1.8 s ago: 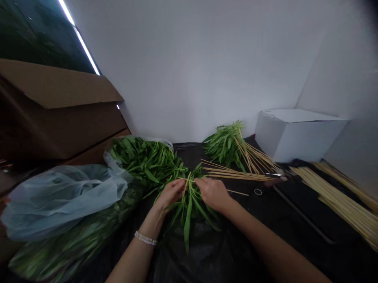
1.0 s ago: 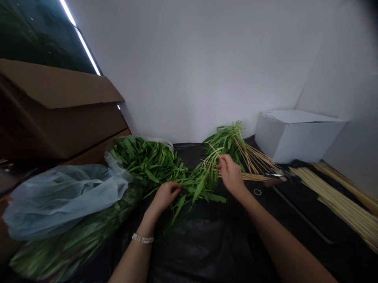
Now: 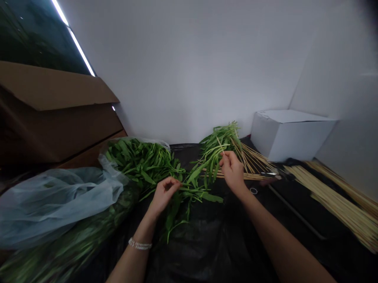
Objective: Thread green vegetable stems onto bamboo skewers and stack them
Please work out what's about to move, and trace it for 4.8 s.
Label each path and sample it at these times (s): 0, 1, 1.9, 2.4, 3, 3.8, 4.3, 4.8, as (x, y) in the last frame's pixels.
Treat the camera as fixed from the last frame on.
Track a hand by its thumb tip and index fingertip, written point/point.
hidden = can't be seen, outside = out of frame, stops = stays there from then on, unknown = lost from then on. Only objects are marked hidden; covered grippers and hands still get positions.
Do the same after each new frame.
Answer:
bamboo skewer threaded with greens: (217, 156) (217, 157) (218, 155) (218, 156) (218, 156) (195, 181) (194, 187) (194, 187)
leafy green stem: hidden hidden hidden (187, 195) (189, 192) (173, 183) (177, 187) (175, 187)
left hand: (180, 183)/(177, 190) (173, 216)/(189, 213) (200, 199)/(204, 197) (190, 194)/(193, 194) (193, 191)/(195, 191) (171, 176)/(169, 172) (177, 177)/(176, 174) (177, 178)/(176, 175)
right hand: (224, 156)/(220, 155) (223, 157)/(219, 156) (223, 154)/(221, 156) (222, 154)/(220, 156) (222, 154)/(220, 156) (199, 176)/(197, 179) (196, 183)/(191, 185) (196, 182)/(190, 184)

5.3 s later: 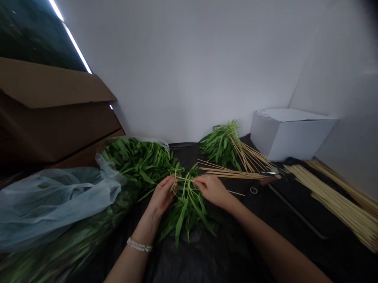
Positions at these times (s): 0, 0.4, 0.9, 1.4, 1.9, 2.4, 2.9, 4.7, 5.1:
bamboo skewer threaded with greens: (194, 187) (194, 187) (194, 187) (193, 188) (192, 188) (214, 161) (213, 160) (214, 173) (191, 188)
leafy green stem: hidden hidden hidden hidden hidden hidden hidden (176, 177) (176, 186)
left hand: (177, 179)/(176, 175) (177, 178)/(175, 177) (178, 179)/(176, 177) (179, 180)/(178, 179) (182, 181)/(182, 179) (188, 185)/(191, 186) (194, 194)/(200, 187) (174, 176)/(175, 169) (175, 177)/(175, 175)
right hand: (195, 182)/(192, 186) (196, 183)/(192, 187) (196, 184)/(193, 187) (195, 184)/(193, 189) (195, 185)/(191, 188) (219, 159)/(216, 159) (219, 157)/(216, 158) (206, 169)/(205, 171) (194, 183)/(192, 189)

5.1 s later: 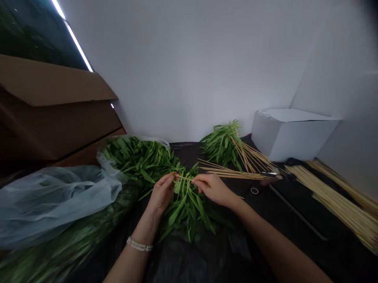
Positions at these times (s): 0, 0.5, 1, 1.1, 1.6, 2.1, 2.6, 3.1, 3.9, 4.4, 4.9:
bamboo skewer threaded with greens: (191, 187) (191, 188) (191, 188) (191, 188) (191, 189) (190, 189) (189, 185) (214, 151) (215, 152) (211, 160) (216, 161)
leafy green stem: hidden hidden hidden hidden hidden hidden hidden hidden hidden (195, 198) (186, 190)
left hand: (175, 176)/(175, 174) (176, 176)/(175, 174) (176, 176)/(175, 175) (175, 177)/(175, 175) (177, 177)/(176, 176) (183, 181)/(182, 181) (183, 181)/(183, 179) (197, 193)/(197, 192) (195, 190)/(198, 185) (199, 193)/(196, 197) (187, 184)/(184, 186)
right hand: (194, 183)/(193, 189) (194, 183)/(192, 189) (194, 184)/(192, 190) (194, 184)/(192, 190) (193, 184)/(192, 192) (193, 185)/(192, 194) (197, 181)/(195, 183) (216, 158)/(216, 160) (216, 157)/(217, 158) (213, 161)/(214, 159) (219, 156)/(216, 155)

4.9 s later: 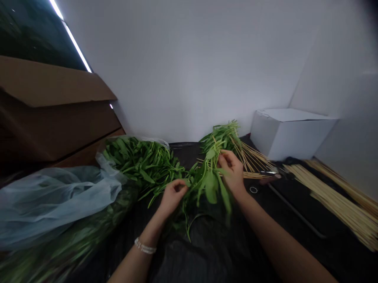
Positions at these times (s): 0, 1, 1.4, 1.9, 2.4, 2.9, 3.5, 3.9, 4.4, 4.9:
bamboo skewer threaded with greens: (215, 160) (190, 185) (190, 185) (190, 186) (189, 186) (189, 187) (173, 173) (180, 165) (234, 142) (233, 141)
leafy green stem: (186, 190) (175, 187) (176, 187) (177, 188) (178, 189) (180, 189) hidden hidden hidden hidden
left hand: (187, 184)/(184, 186) (176, 177)/(177, 174) (177, 177)/(178, 174) (178, 177)/(178, 176) (179, 179)/(179, 178) (181, 181)/(180, 180) (170, 176)/(171, 172) (170, 176)/(179, 172) (174, 175)/(184, 171) (184, 184)/(192, 179)
right hand: (218, 156)/(216, 155) (196, 181)/(190, 180) (196, 181)/(191, 180) (196, 182)/(192, 182) (196, 183)/(191, 185) (195, 184)/(190, 185) (205, 171)/(201, 170) (218, 161)/(214, 164) (242, 159)/(239, 157) (243, 159)/(241, 156)

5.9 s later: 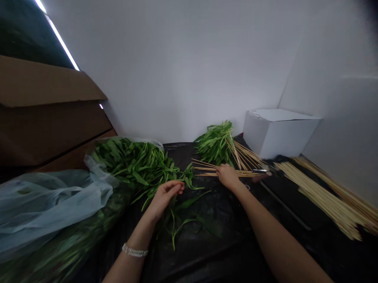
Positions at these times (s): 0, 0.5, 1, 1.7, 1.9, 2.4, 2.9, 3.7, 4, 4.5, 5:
handful of leafy greens: hidden hidden hidden (135, 155) (135, 155) (147, 154) (147, 151) (146, 168) (146, 169) (138, 172) (138, 172)
long leafy green stem: hidden hidden hidden hidden hidden hidden hidden hidden hidden (158, 156) (172, 150)
left hand: (183, 185)/(184, 184) (183, 186)/(184, 184) (182, 185)/(184, 183) (145, 172)/(149, 171) (147, 156)/(147, 157) (163, 157)/(149, 149) (149, 149)/(146, 140) (139, 176)/(150, 160) (152, 173)/(152, 168) (162, 160)/(156, 159) (179, 154)/(178, 151)
right hand: (218, 172)/(218, 173) (220, 170)/(219, 172) (210, 173)/(205, 173) (210, 179)/(205, 178) stops

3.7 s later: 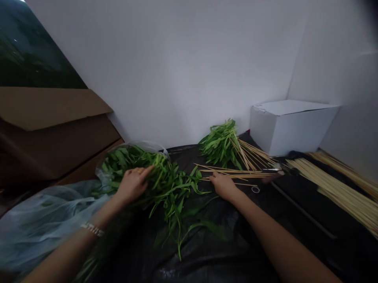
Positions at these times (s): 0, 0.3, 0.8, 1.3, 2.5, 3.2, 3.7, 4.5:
handful of leafy greens: (149, 176) (147, 178) (138, 183) stops
long leafy green stem: hidden hidden (163, 161) (173, 157) (198, 163) (197, 169) stops
left hand: (145, 183)/(155, 167) (156, 179)/(157, 175) (167, 165)/(162, 165) (180, 160)/(180, 157) (180, 176)/(180, 176) (188, 178)/(191, 174) (191, 178)/(195, 174) (170, 175)/(173, 176)
right hand: (217, 182)/(212, 181) (216, 182)/(211, 181) (216, 183)/(211, 181) (216, 181)/(212, 181) (213, 162)/(213, 163) (212, 161)/(212, 165) (212, 162)/(211, 167) (214, 161)/(214, 165)

